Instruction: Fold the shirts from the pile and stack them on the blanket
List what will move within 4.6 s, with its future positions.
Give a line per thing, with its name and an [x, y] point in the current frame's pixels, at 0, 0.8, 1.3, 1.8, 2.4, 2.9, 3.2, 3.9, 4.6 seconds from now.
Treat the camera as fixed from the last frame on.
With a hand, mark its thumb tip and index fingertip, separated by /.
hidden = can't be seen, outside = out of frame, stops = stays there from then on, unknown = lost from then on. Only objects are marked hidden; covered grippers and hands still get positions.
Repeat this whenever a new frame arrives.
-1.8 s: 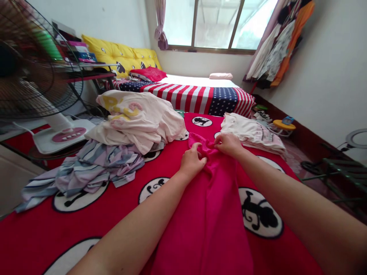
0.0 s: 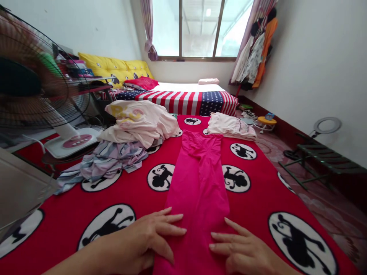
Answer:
magenta buttoned shirt: [198, 197] [199, 178] [200, 179] [201, 179] [201, 175] [200, 177] [201, 180] stops
left hand: [154, 255]/[178, 269] [186, 155]/[179, 147] [187, 161]/[184, 151] [186, 164]/[186, 155] [182, 194]/[188, 184] [178, 184]/[181, 180] [203, 153]/[206, 143] [194, 148]/[190, 141] [190, 152]/[187, 145]
right hand: outside [216, 162]/[221, 153] [219, 165]/[216, 161] [221, 150]/[218, 147] [224, 198]/[223, 181] [227, 192]/[221, 184] [204, 149]/[204, 139] [210, 146]/[217, 140] [215, 149]/[222, 142]

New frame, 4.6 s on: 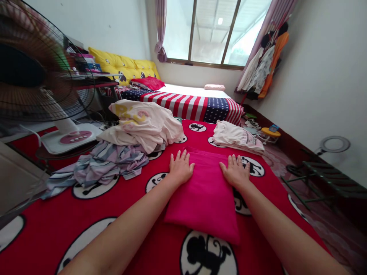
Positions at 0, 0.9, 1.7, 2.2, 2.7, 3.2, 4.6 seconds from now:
magenta buttoned shirt: [204, 196] [204, 196] [202, 176] [214, 175] [223, 174] [227, 173] [221, 176]
left hand: [194, 162]/[190, 154] [189, 163]/[187, 153] [182, 157]/[184, 153] [162, 145]/[170, 144] [169, 147]/[173, 150] [188, 185]/[184, 183] [214, 161]/[210, 152]
right hand: [221, 161]/[228, 153] [220, 167]/[228, 160] [203, 202]/[194, 198] unknown

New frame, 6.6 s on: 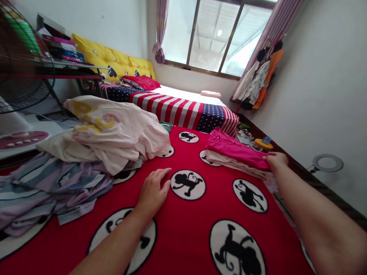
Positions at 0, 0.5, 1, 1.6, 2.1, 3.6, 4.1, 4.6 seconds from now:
cream T-shirt with yellow print: [120, 125] [120, 125] [120, 125] [120, 125] [120, 125] [179, 172] [163, 202] [143, 269]
left hand: [168, 180]/[172, 170] [168, 180]/[174, 172] [168, 180]/[174, 175] [168, 180]/[174, 175] [167, 178]/[173, 173] [143, 123]/[158, 126] [130, 185]/[127, 172] [112, 187]/[121, 171]
right hand: [263, 146]/[265, 146] [227, 154]/[233, 148] [176, 217]/[182, 193] [177, 214]/[181, 193] [178, 213]/[182, 193] [199, 220]/[210, 188] [197, 221]/[196, 216] outside

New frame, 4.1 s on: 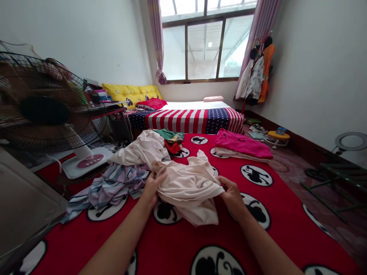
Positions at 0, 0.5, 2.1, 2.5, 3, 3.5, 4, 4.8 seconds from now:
cream T-shirt with yellow print: [189, 187] [185, 222] [211, 203] [211, 215] [208, 213] [196, 218] [223, 207] [216, 206]
left hand: [168, 173]/[163, 167] [160, 172]/[161, 165] [125, 171]/[127, 166] [171, 181]/[173, 171] [177, 187]/[177, 170] [174, 186]/[177, 179] [179, 193]/[179, 193] [200, 207]/[199, 208]
right hand: [212, 186]/[212, 185] [203, 241]/[212, 227] [290, 166]/[296, 165] [265, 166]/[269, 161] [223, 181]/[221, 178] [212, 211]/[206, 191] [246, 174]/[246, 174] [229, 174]/[229, 173]

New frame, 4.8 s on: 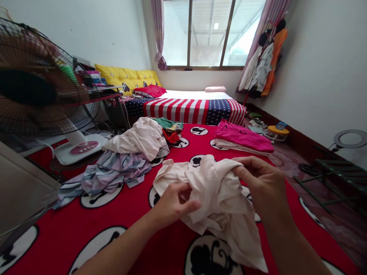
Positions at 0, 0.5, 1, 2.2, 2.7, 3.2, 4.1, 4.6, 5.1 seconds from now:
cream T-shirt with yellow print: [215, 197] [219, 191] [185, 219] [223, 198] [223, 203] [221, 173] [207, 176] [210, 194] [214, 220]
left hand: [198, 198]/[197, 198] [147, 156]/[147, 156] [131, 162]/[133, 161] [178, 189]/[179, 171] unknown
right hand: [232, 165]/[232, 164] [282, 158]/[281, 155] [241, 237]/[234, 227] unknown

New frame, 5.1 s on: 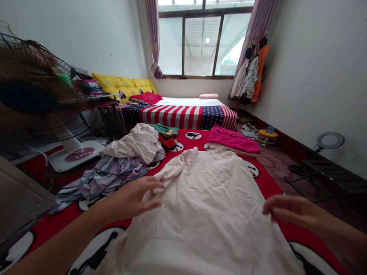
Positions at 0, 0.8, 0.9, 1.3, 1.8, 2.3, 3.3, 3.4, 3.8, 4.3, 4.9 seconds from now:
cream T-shirt with yellow print: [206, 214] [189, 208] [188, 209] [184, 209] [206, 207] [205, 205] [208, 196] [209, 196] [204, 198] [212, 202] [213, 201]
left hand: [158, 206]/[165, 190] [165, 180]/[169, 172] [165, 180]/[169, 172] [167, 179]/[169, 172] [165, 171]/[166, 170] [173, 158]/[170, 160] [192, 162]/[194, 159] [196, 165]/[196, 158] [191, 159]/[185, 150] unknown
right hand: [265, 200]/[261, 202] [204, 200]/[202, 202] [204, 194]/[200, 190] [196, 185]/[193, 180] [258, 170]/[258, 166] [228, 174]/[226, 170] [222, 156]/[226, 150] [222, 156]/[225, 154] [229, 151]/[229, 151] [248, 163]/[250, 162] [244, 161]/[246, 155]

